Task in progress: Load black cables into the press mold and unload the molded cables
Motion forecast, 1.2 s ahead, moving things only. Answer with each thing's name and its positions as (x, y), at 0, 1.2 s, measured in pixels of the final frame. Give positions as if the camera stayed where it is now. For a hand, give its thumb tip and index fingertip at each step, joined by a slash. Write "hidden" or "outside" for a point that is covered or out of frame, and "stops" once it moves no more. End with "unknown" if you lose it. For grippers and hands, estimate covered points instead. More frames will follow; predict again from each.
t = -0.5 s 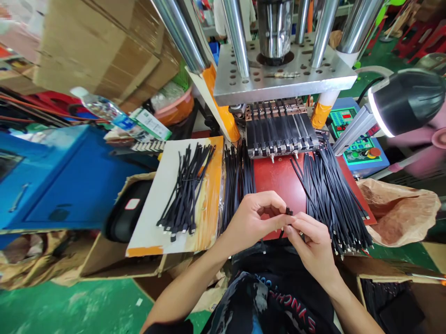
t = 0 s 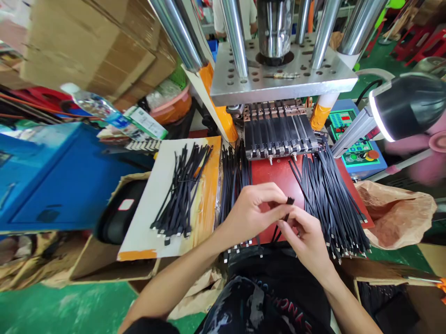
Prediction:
pair of flat black cables: (284, 217) (304, 128)
left hand: (297, 203)/(289, 211) (305, 160)/(307, 142)
right hand: (279, 224)/(284, 236) (296, 121)/(300, 125)

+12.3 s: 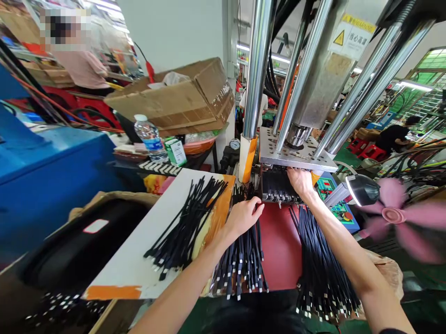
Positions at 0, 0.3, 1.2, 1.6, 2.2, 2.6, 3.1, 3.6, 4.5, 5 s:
bunch of molded black cables: (280, 182) (291, 192) (311, 284) (275, 312) (192, 228) hidden hidden hidden hidden hidden
pair of flat black cables: hidden hidden hidden hidden hidden hidden (279, 256) (297, 272) (300, 264) (291, 266)
left hand: (262, 205)/(261, 205) (266, 196)/(265, 193) (328, 321)/outside outside (192, 260)/(177, 241) (243, 310)/(246, 294) (291, 288)/(298, 299) (307, 300)/(310, 314) (292, 292)/(296, 292) (300, 257)/(301, 267)
right hand: (289, 174)/(289, 176) (326, 196)/(318, 194) (401, 292)/(394, 290) (274, 292)/(256, 295) (227, 230)/(230, 218) (271, 283)/(271, 286) (310, 333)/outside (324, 333)/outside (292, 271)/(284, 280) (288, 280)/(283, 289)

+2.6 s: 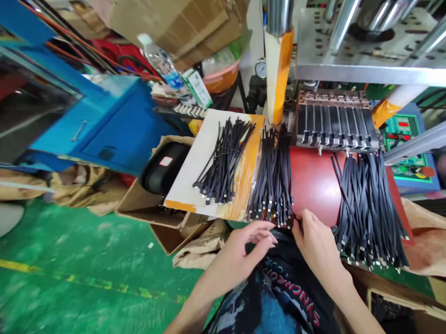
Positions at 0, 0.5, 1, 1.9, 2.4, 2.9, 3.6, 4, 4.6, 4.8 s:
pair of flat black cables: hidden (309, 204) (327, 220) (334, 217) (324, 218) (315, 197) (312, 123) (314, 121) (309, 122) (309, 121)
left hand: (269, 240)/(273, 227) (320, 235)/(326, 243) (336, 247)/(335, 255) (321, 239)/(324, 238) (342, 215)/(339, 224) (344, 163)/(339, 170) (299, 144)/(309, 127) (305, 153)/(311, 135) (313, 144)/(313, 121) (313, 120)/(312, 108)
right hand: (297, 222)/(297, 224) (333, 266)/(334, 284) (348, 272)/(336, 291) (325, 224)/(314, 228) (318, 228)/(310, 234) (298, 227)/(305, 240) (305, 118)/(315, 129) (308, 118)/(311, 120) (325, 127)/(311, 120) (319, 113)/(311, 103)

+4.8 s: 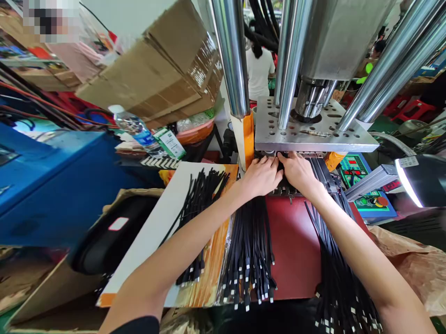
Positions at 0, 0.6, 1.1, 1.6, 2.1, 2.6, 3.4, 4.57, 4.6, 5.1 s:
pair of flat black cables: hidden hidden (274, 309) (334, 316) (330, 314) (307, 297) (304, 276) (293, 172) stops
left hand: (282, 172)/(280, 160) (253, 252)/(261, 236) (285, 315)/(296, 310) (342, 331)/outside outside (315, 275)/(317, 277) (316, 270)/(318, 279) (289, 200)/(294, 186) (290, 200)/(294, 186) (301, 205)/(299, 184)
right hand: (286, 164)/(279, 155) (281, 261)/(278, 253) outside outside outside (297, 320)/(288, 330) (295, 278)/(304, 301) (289, 168)/(295, 174) (290, 169)/(295, 173) (307, 177)/(294, 171)

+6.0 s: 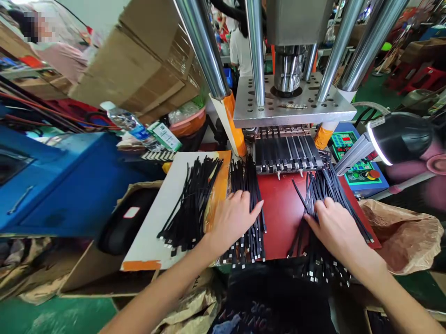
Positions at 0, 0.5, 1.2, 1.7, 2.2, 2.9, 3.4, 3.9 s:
pair of flat black cables: hidden hidden (292, 229) (290, 232) (295, 239) (303, 190) (293, 148) (294, 150)
left hand: (259, 199)/(252, 203) (253, 210)/(250, 220) (295, 267)/(285, 284) (297, 215)/(296, 212) (298, 223)/(298, 230) (290, 148)/(281, 158) (288, 177)/(297, 166) (298, 178)/(299, 162)
right hand: (309, 208)/(313, 211) (309, 224)/(314, 237) (285, 261)/(288, 266) (283, 258)/(275, 263) (295, 237)/(284, 234) (296, 198)/(311, 211) (286, 144)/(295, 153) (293, 141)/(295, 142)

